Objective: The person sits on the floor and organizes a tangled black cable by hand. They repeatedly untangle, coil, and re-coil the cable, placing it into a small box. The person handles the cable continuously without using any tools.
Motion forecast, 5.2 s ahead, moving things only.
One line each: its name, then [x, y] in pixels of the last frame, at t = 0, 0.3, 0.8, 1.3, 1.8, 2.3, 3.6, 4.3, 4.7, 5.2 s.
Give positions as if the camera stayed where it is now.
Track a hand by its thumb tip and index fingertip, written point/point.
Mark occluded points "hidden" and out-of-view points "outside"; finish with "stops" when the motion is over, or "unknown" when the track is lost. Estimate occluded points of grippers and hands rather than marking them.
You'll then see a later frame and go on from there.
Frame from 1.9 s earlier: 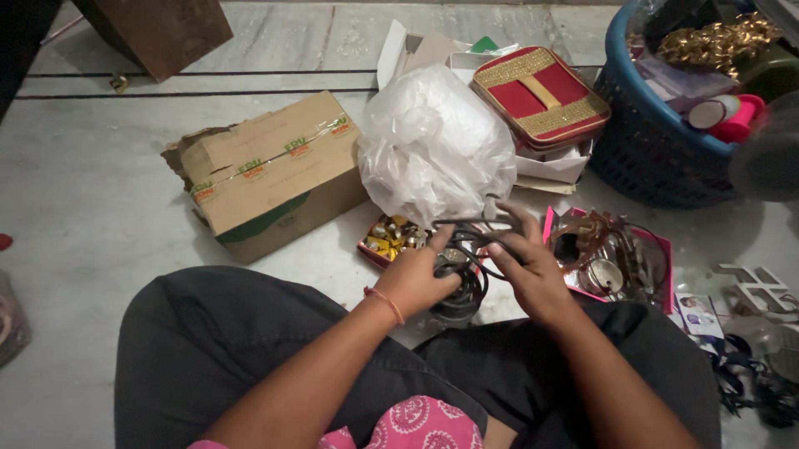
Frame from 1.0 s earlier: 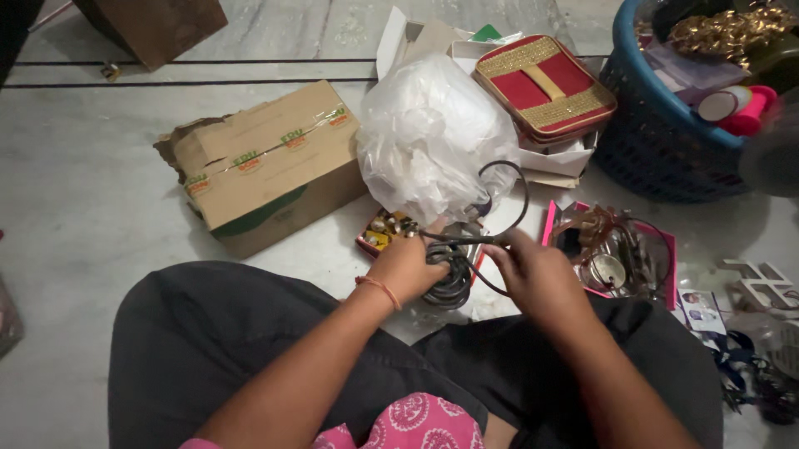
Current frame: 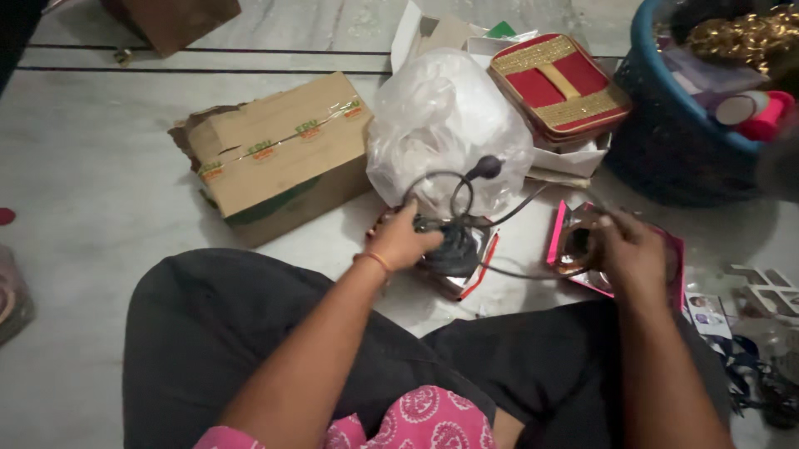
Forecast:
black power cable: [454, 244] [456, 254] [456, 253] [442, 223] [467, 267] [477, 270] [433, 211] [470, 248] [447, 248] [459, 235]
left hand: [441, 240]/[418, 203] [450, 254]/[422, 203] [446, 259]/[413, 205] [433, 220]/[441, 215] [459, 267]/[472, 243] [469, 262]/[485, 229] [435, 215]/[411, 188] [459, 237]/[465, 221] [440, 243]/[452, 225] [448, 219]/[453, 215]
right hand: [602, 221]/[601, 211] [510, 246]/[498, 232] [512, 250]/[499, 243] [655, 215]/[715, 187] [504, 252]/[479, 204] [494, 230]/[471, 230] [461, 289]/[463, 281] [515, 233]/[527, 230] [599, 197]/[596, 207] [478, 270]/[470, 253]

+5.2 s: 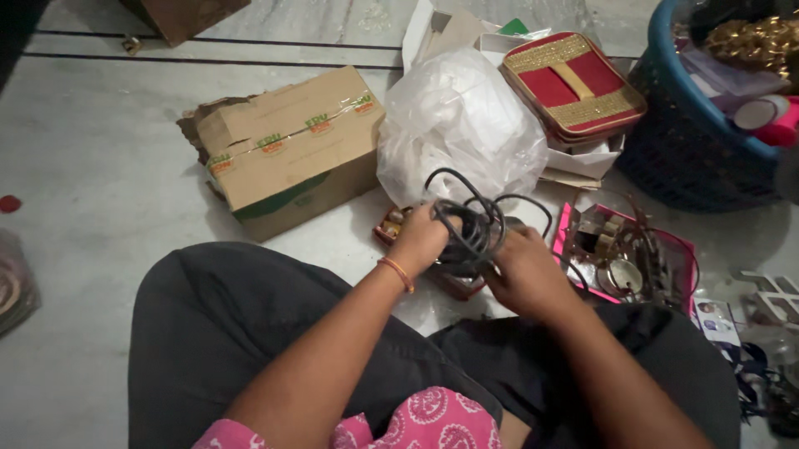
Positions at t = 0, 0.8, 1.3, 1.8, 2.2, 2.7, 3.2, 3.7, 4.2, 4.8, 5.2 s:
black power cable: [467, 236] [445, 214] [410, 188] [478, 243] [498, 273] [481, 251] [471, 238] [464, 224] [444, 207] [445, 213] [454, 209]
left hand: [456, 219]/[461, 214] [425, 192]/[436, 199] [393, 175]/[371, 170] [471, 238]/[463, 215] [492, 257]/[502, 244] [464, 234]/[476, 230] [451, 224]/[458, 216] [451, 219]/[442, 198] [433, 202]/[419, 186] [433, 206]/[406, 190] [443, 209]/[424, 181]
right hand: [486, 271]/[478, 254] [535, 248]/[559, 255] [490, 309]/[507, 305] [530, 249]/[537, 243] [526, 233]/[523, 241] [516, 222]/[501, 236] [486, 261]/[482, 221] [475, 260]/[468, 264] [468, 264]/[457, 260] [444, 294]/[458, 293] [455, 298]/[465, 297]

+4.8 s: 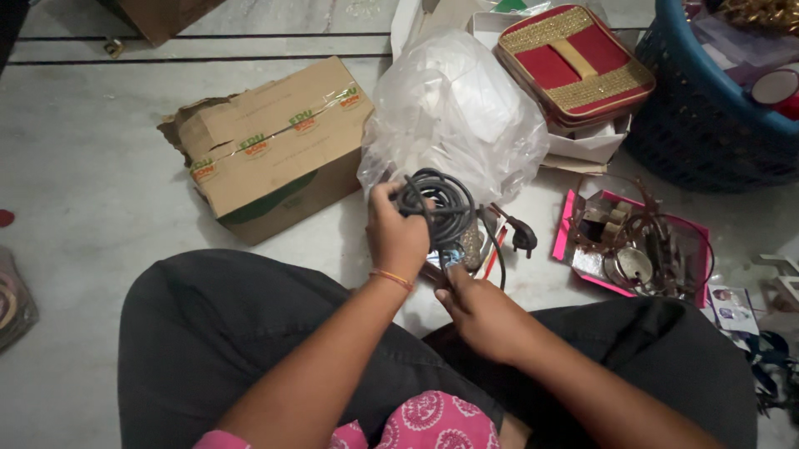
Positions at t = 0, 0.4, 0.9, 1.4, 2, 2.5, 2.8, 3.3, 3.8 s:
black power cable: [439, 210] [448, 206] [457, 227] [475, 260] [477, 256] [472, 257] [478, 266] [492, 261] [520, 247]
left hand: [427, 203]/[398, 187] [436, 206]/[415, 178] [436, 226]/[436, 193] [458, 247]/[470, 223] [471, 245]/[483, 220] [472, 251]/[487, 222] [472, 276]/[469, 224] [477, 268]/[462, 204] [453, 225]/[457, 170]
right hand: [441, 295]/[456, 293] [450, 299]/[462, 297] [481, 295]/[477, 279] [503, 254]/[520, 248] [505, 237]/[488, 222] [501, 244]/[473, 222] [507, 271]/[467, 236] [509, 270]/[489, 226] [535, 244]/[519, 216]

